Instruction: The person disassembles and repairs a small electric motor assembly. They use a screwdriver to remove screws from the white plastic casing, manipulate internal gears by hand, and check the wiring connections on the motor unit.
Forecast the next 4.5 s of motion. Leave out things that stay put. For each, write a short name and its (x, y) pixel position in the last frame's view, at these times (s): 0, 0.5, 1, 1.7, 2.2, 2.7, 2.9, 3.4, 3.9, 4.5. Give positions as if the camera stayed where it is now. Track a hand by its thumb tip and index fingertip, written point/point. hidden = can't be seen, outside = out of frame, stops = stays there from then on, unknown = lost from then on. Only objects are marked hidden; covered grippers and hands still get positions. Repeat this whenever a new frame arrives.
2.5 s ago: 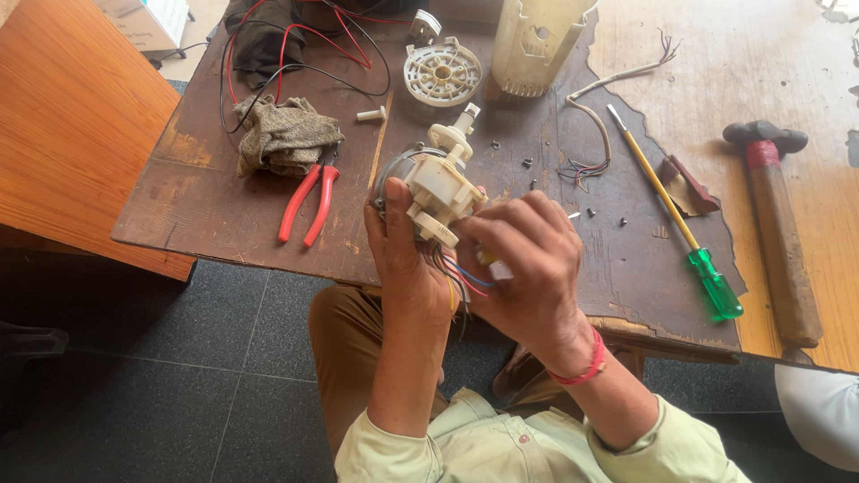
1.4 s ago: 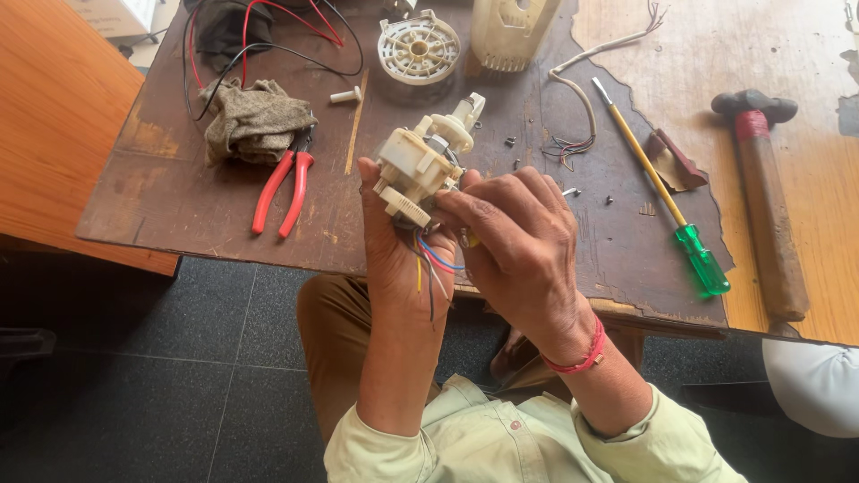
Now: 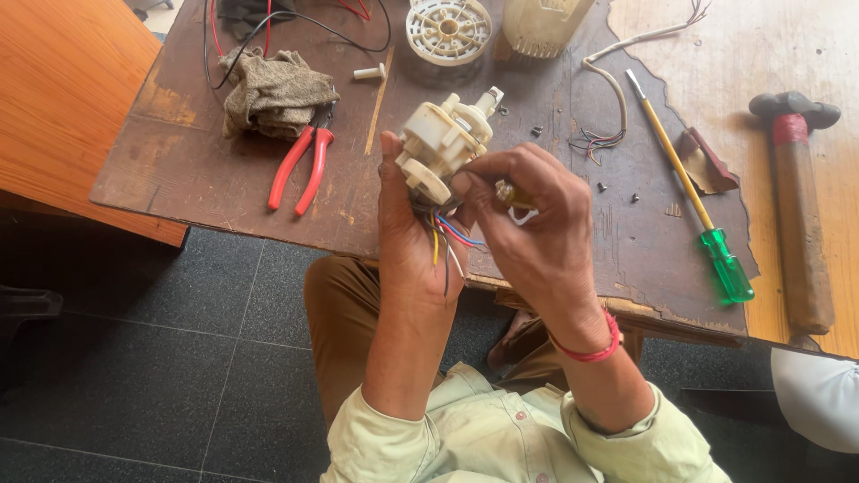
electric motor with white plastic gearbox: (442, 145) (434, 150) (442, 178) (456, 168) (479, 164) (475, 167) (471, 167) (478, 186) (491, 177) (514, 184)
small screwdriver with translucent yellow handle: (510, 196) (486, 217) (526, 277) (630, 277) (571, 173) (569, 155) (564, 147) (509, 115) (548, 57) (652, 263)
left hand: (377, 154)/(423, 131) (373, 153)/(416, 135) (404, 201)/(383, 123) (435, 197)/(393, 117) (488, 200)/(433, 119) (483, 195)/(429, 123) (485, 197)/(427, 122) (478, 202)/(443, 125) (462, 171)/(450, 133) (500, 187)/(474, 133)
right hand: (464, 179)/(469, 172) (457, 205)/(454, 182) (486, 234)/(496, 221) (539, 241)/(552, 237) (525, 203)/(507, 191) (524, 191)/(518, 176) (520, 189)/(508, 169) (517, 190)/(512, 169) (566, 79)/(558, 83) (636, 304)/(720, 260)

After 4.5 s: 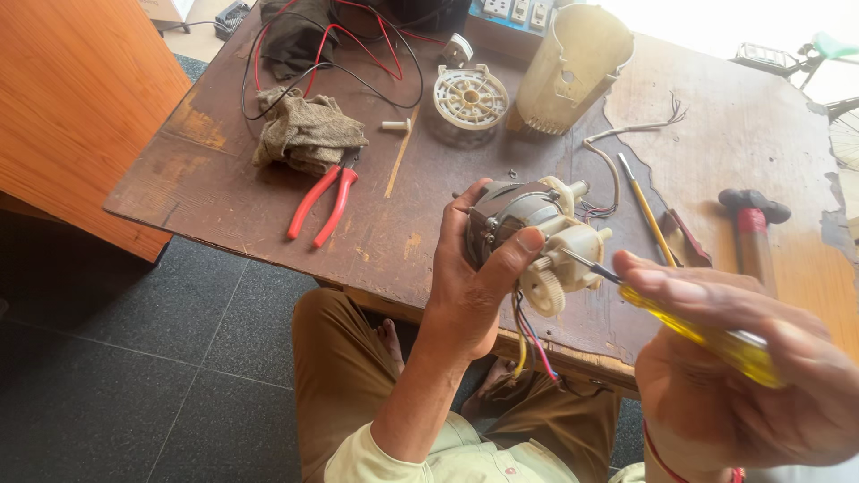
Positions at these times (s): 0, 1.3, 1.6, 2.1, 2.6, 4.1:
small screwdriver with translucent yellow handle: (678, 319) (644, 272) (622, 270) (611, 264) (591, 249) (608, 278)
left hand: (526, 237)/(495, 185) (515, 233)/(497, 190) (506, 226)/(489, 186) (495, 226)/(485, 187) (494, 228)/(479, 188) (501, 236)/(485, 191)
right hand: (660, 352)/(737, 322) (609, 261)/(729, 269) (606, 278)/(706, 267) (579, 263)/(701, 240) (551, 250)/(627, 208) (639, 273)/(666, 254)

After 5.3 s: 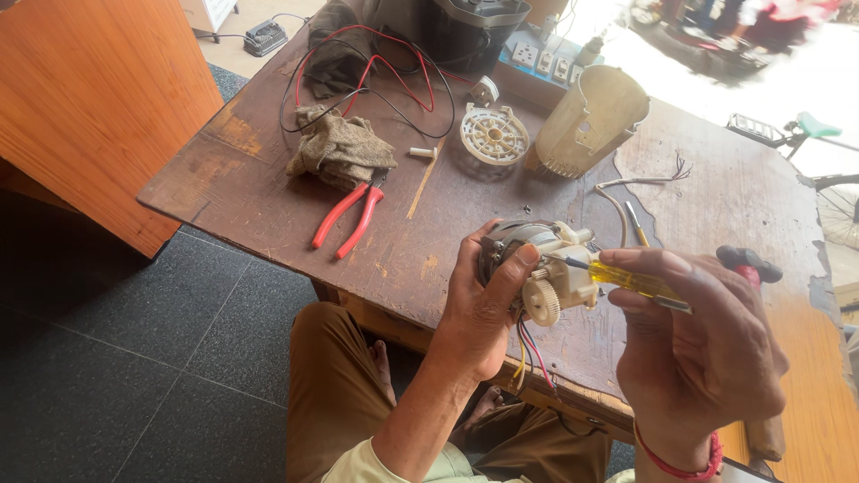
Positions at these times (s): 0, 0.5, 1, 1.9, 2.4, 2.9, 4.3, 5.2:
electric motor with white plastic gearbox: (540, 262) (535, 258) (530, 257) (507, 246) (487, 227) (510, 243) (575, 309) (583, 308)
small screwdriver with translucent yellow handle: (620, 278) (619, 256) (621, 234) (657, 269) (681, 294) (703, 316) (724, 214) (651, 253)
left hand: (523, 253)/(509, 222) (518, 252)/(503, 219) (512, 250)/(498, 220) (498, 234)/(475, 207) (463, 220)/(471, 202) (490, 236)/(485, 211) (571, 300)/(553, 250) (578, 288)/(563, 254)
right hand: (625, 269)/(656, 258) (626, 252)/(672, 227) (635, 228)/(674, 204) (671, 257)/(695, 243) (646, 293)/(641, 284) (627, 268)/(621, 269) (614, 304)/(582, 285) (601, 289)/(589, 276)

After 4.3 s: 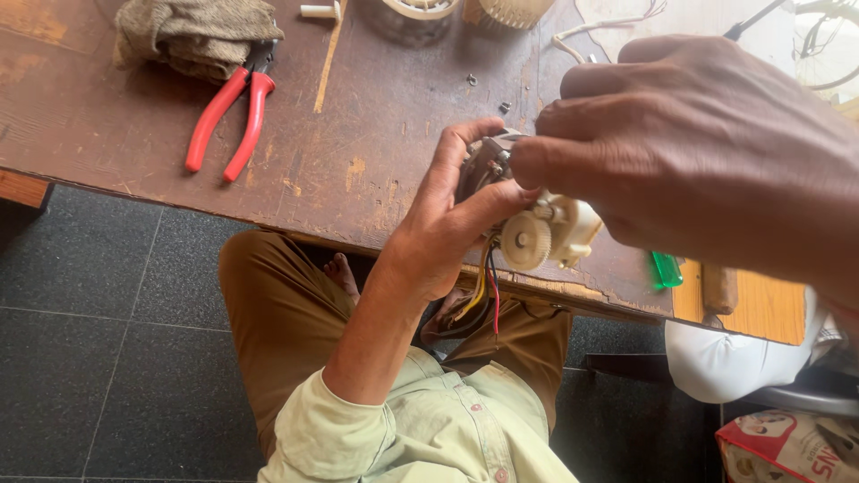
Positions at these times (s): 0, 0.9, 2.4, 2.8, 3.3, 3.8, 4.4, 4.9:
electric motor with white plastic gearbox: (530, 201) (540, 198) (536, 185) (534, 186) (529, 182) (522, 183) (500, 164) (499, 164)
small screwdriver with translucent yellow handle: (735, 31) (627, 111) (639, 214) (623, 221) (649, 210) (591, 176) (647, 211) (636, 191)
left hand: (523, 193)/(500, 127) (531, 174)/(514, 131) (517, 175)/(503, 125) (514, 176)/(500, 127) (507, 175)/(490, 121) (523, 183)/(487, 116) (495, 170)/(456, 106) (488, 167)/(453, 103)
right hand: (578, 188)/(538, 170) (562, 171)/(546, 156) (666, 248)/(748, 223) (631, 276)/(722, 238) (695, 245)/(764, 183) (612, 229)/(610, 171) (675, 281)/(675, 209) (657, 323)/(662, 199)

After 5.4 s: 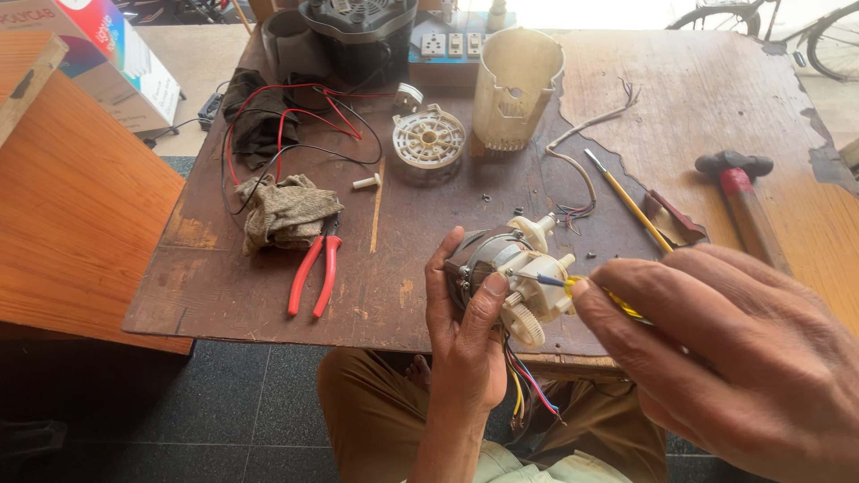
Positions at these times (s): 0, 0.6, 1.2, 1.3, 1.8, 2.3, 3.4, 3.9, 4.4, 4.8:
electric motor with white plastic gearbox: (507, 274) (502, 275) (474, 267) (479, 271) (461, 271) (438, 264) (481, 271) (477, 255) (480, 266) (492, 282)
small screwdriver with translucent yellow handle: (580, 287) (589, 303) (558, 300) (549, 300) (602, 301) (594, 312) (554, 375) (518, 330) (539, 334) (618, 354)
left hand: (497, 284)/(462, 231) (497, 288)/(458, 235) (497, 283)/(442, 224) (497, 284)/(446, 225) (447, 271)/(417, 230) (399, 266)/(400, 224) (452, 274)/(435, 220) (437, 262)/(430, 224) (443, 268)/(434, 226) (469, 289)/(441, 231)
right hand: (640, 385)/(588, 285) (609, 353)/(592, 303) (563, 311)/(574, 296) (547, 305)/(558, 295) (594, 301)/(605, 292) (589, 317)/(597, 304) (573, 362)/(547, 336) (539, 320)/(499, 289) (542, 325)/(532, 300) (632, 342)/(638, 318)

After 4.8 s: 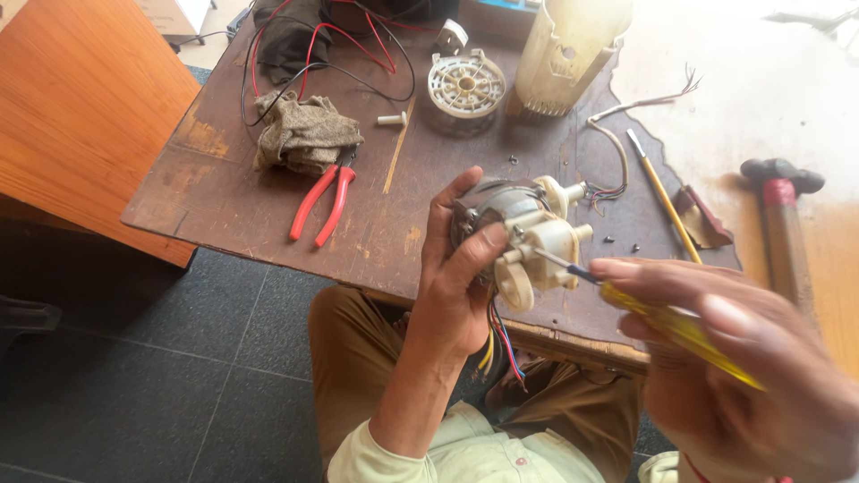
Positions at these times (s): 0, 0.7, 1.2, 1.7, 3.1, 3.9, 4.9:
electric motor with white plastic gearbox: (521, 232) (515, 232) (517, 235) (520, 239) (519, 240) (516, 237) (464, 230)
small screwdriver with translucent yellow handle: (651, 313) (606, 274) (606, 265) (613, 251) (622, 289) (596, 257) (575, 247)
left hand: (496, 233)/(475, 173) (495, 232)/(474, 179) (498, 234)/(479, 179) (496, 232)/(481, 185) (493, 242)/(480, 186) (491, 239)/(473, 186) (480, 239)/(438, 181)
right hand: (665, 306)/(687, 273) (621, 281)/(635, 219) (620, 265)/(648, 231) (619, 256)/(659, 222) (632, 320)/(680, 253) (582, 264)/(616, 222) (581, 260)/(584, 233)

